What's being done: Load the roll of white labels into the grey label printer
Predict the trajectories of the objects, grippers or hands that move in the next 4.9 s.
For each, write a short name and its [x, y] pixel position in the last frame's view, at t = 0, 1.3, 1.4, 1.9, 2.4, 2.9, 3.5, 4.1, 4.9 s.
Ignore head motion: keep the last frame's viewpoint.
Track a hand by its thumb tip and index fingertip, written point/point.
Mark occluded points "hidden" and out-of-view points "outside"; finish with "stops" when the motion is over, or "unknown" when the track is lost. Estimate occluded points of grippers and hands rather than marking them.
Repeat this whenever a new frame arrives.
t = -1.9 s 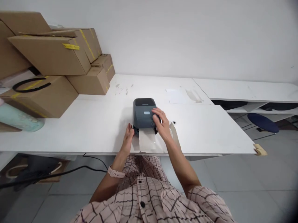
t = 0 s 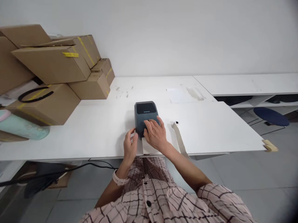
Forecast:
grey label printer: [146, 118] [146, 109] stops
large white label roll: [146, 116] [146, 116] [146, 116] [145, 116] [168, 111] stops
small white paper roll: [176, 125] hidden hidden hidden hidden [176, 127] [145, 118] [145, 121] [147, 121]
left hand: [136, 134]/[135, 129] [138, 120]/[136, 117] [138, 120]/[136, 117] [138, 120]/[136, 117] [138, 120]/[135, 116] [138, 120]/[135, 116] [138, 120]/[136, 116] [141, 119]/[135, 115] [142, 119]/[139, 116]
right hand: [147, 129]/[143, 123] [148, 85]/[156, 72] [146, 93]/[149, 80] [145, 122]/[135, 105] [169, 112]/[167, 98] [178, 129]/[173, 124] [146, 119]/[141, 115] [148, 131]/[143, 127] [145, 134]/[141, 130]

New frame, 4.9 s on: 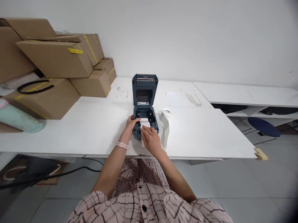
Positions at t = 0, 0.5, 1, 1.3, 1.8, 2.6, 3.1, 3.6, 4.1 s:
grey label printer: [145, 107] [145, 107] [144, 107] [145, 109] [145, 118] [146, 118] [146, 120] [145, 117] [146, 117]
left hand: [141, 119]/[137, 116] [141, 119]/[137, 116] [143, 128]/[136, 122] [146, 138]/[136, 127] [132, 123]/[130, 120] [142, 126]/[137, 122] [150, 138]/[145, 144] [133, 133]/[133, 131] [130, 113]/[130, 107]
right hand: [143, 134]/[139, 129] [141, 135]/[140, 130] [146, 126]/[145, 119] [153, 70]/[152, 67] [158, 121]/[152, 113] [154, 127]/[159, 119] [154, 126]/[158, 120] [144, 129]/[145, 123] [162, 110]/[166, 101]

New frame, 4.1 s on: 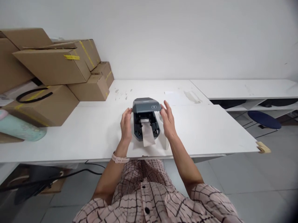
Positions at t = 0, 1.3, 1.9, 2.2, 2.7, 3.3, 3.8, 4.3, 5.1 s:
grey label printer: [146, 118] [144, 110] [144, 111] [145, 109] stops
large white label roll: [166, 114] [166, 114] [166, 114] [166, 114] [166, 114] [167, 113] [155, 106] [142, 117] [144, 117]
small white paper roll: [145, 121] [188, 126] [174, 124] stops
left hand: [130, 115]/[130, 109] [136, 120]/[133, 113] [136, 121]/[133, 112] [135, 121]/[133, 113] [135, 121]/[134, 113] [136, 121]/[134, 113] [135, 121]/[134, 113] [135, 121]/[132, 113] [138, 120]/[135, 114]
right hand: [162, 110]/[164, 100] [188, 128]/[185, 121] [161, 92]/[160, 80] [149, 77]/[145, 74] [148, 73]/[144, 75] [171, 119]/[164, 109] [155, 113]/[150, 105] [142, 123]/[139, 114] [141, 141]/[139, 128]

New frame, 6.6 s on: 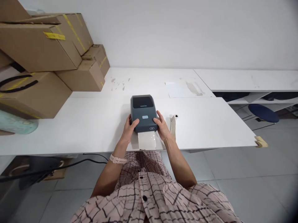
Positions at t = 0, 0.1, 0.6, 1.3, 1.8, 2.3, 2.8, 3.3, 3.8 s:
grey label printer: [144, 114] [144, 113] [144, 114] [144, 115] [144, 114] [145, 113] [143, 102] stops
large white label roll: [143, 111] [143, 111] [143, 111] [143, 111] [143, 111] [143, 111] [143, 111] [141, 111] [165, 100]
left hand: [138, 118]/[134, 112] [138, 119]/[134, 113] [137, 132]/[131, 128] [146, 138]/[144, 144] [136, 124]/[128, 117] [130, 123]/[129, 112] [135, 115]/[132, 110] stops
right hand: [154, 117]/[157, 109] [154, 118]/[156, 110] [155, 118]/[156, 111] [152, 121]/[151, 113] [151, 122]/[151, 115] [161, 120]/[159, 111] [148, 71]/[155, 62] [142, 117]/[134, 104] [163, 107]/[160, 85]

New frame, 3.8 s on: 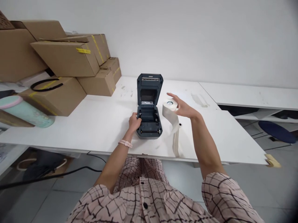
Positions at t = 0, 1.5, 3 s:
large white label roll: [170, 107] [171, 113] [171, 113]
small white paper roll: [179, 126] [147, 119] [148, 120]
right hand: [168, 113]/[167, 94] [149, 120]/[144, 117] [148, 137]/[143, 132]

